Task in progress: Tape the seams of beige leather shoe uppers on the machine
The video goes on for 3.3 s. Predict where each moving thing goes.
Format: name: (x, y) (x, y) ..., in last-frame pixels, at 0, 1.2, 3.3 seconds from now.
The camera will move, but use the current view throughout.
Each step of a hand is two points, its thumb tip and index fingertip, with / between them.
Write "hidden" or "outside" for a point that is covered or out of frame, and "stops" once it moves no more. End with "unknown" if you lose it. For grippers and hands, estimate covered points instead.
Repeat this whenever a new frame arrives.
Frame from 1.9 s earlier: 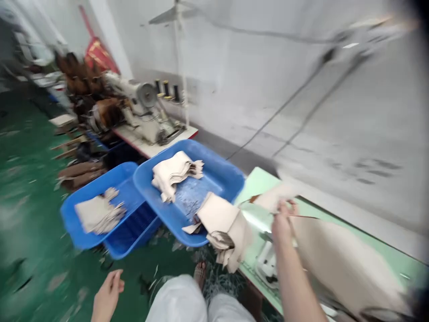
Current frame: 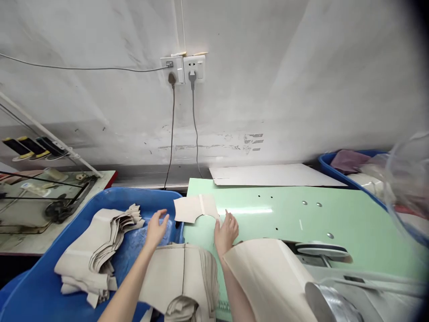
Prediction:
beige leather shoe upper: (268, 276) (268, 276) (253, 211)
beige leather shoe upper: (178, 273) outside (296, 285)
left hand: (172, 220)/(170, 215) outside (258, 181)/(249, 189)
right hand: (217, 219)/(223, 211) outside unknown

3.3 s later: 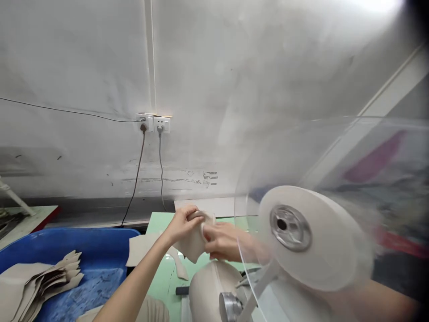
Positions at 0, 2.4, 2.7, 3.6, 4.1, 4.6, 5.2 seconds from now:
beige leather shoe upper: (194, 240) (147, 247) stops
beige leather shoe upper: (213, 288) (213, 288) (213, 288) (209, 249) (207, 235) (190, 242) (165, 259)
beige leather shoe upper: (144, 311) outside outside outside (199, 306) stops
left hand: (201, 214)/(194, 221) outside (206, 307)/outside (202, 281)/(203, 270) (206, 223)/(204, 219) (207, 222)/(204, 229) unknown

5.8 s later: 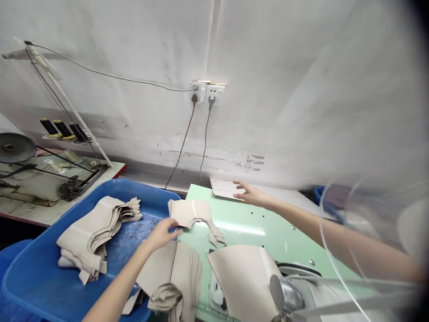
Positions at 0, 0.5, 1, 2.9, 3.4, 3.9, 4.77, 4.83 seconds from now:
beige leather shoe upper: (245, 279) (245, 279) (245, 279) (234, 220) (220, 221) (196, 229) (188, 215) (188, 215)
beige leather shoe upper: (171, 267) (168, 273) outside (248, 289) stops
left hand: (177, 228)/(176, 224) (173, 268)/(169, 269) outside (260, 207)/(248, 209) (240, 212)/(229, 210) (163, 225)/(166, 222) (210, 314)/(209, 313) (205, 317)/(206, 310)

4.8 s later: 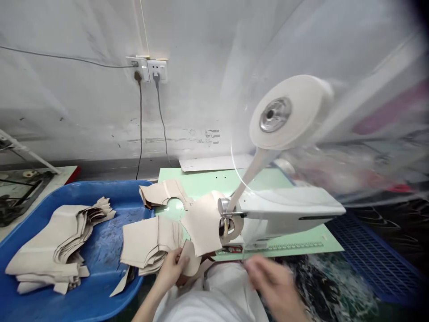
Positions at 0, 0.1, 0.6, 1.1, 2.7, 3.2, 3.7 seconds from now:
beige leather shoe upper: (204, 222) (204, 222) (204, 222) (204, 222) (204, 171) (204, 176) (186, 192)
beige leather shoe upper: (190, 259) (187, 263) (166, 276) (219, 282) (209, 209) stops
right hand: (249, 261)/(246, 268) (221, 276)/(219, 271) (173, 254)/(172, 252) (236, 263)/(228, 269) unknown

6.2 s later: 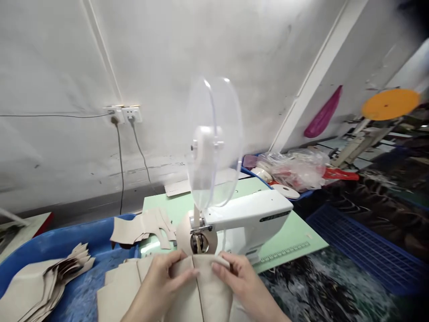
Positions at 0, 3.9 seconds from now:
beige leather shoe upper: (200, 288) (183, 244)
beige leather shoe upper: (122, 288) (192, 300)
left hand: (196, 271)/(189, 279) (190, 305)/(183, 301)
right hand: (210, 269)/(214, 282) (207, 291)/(213, 311)

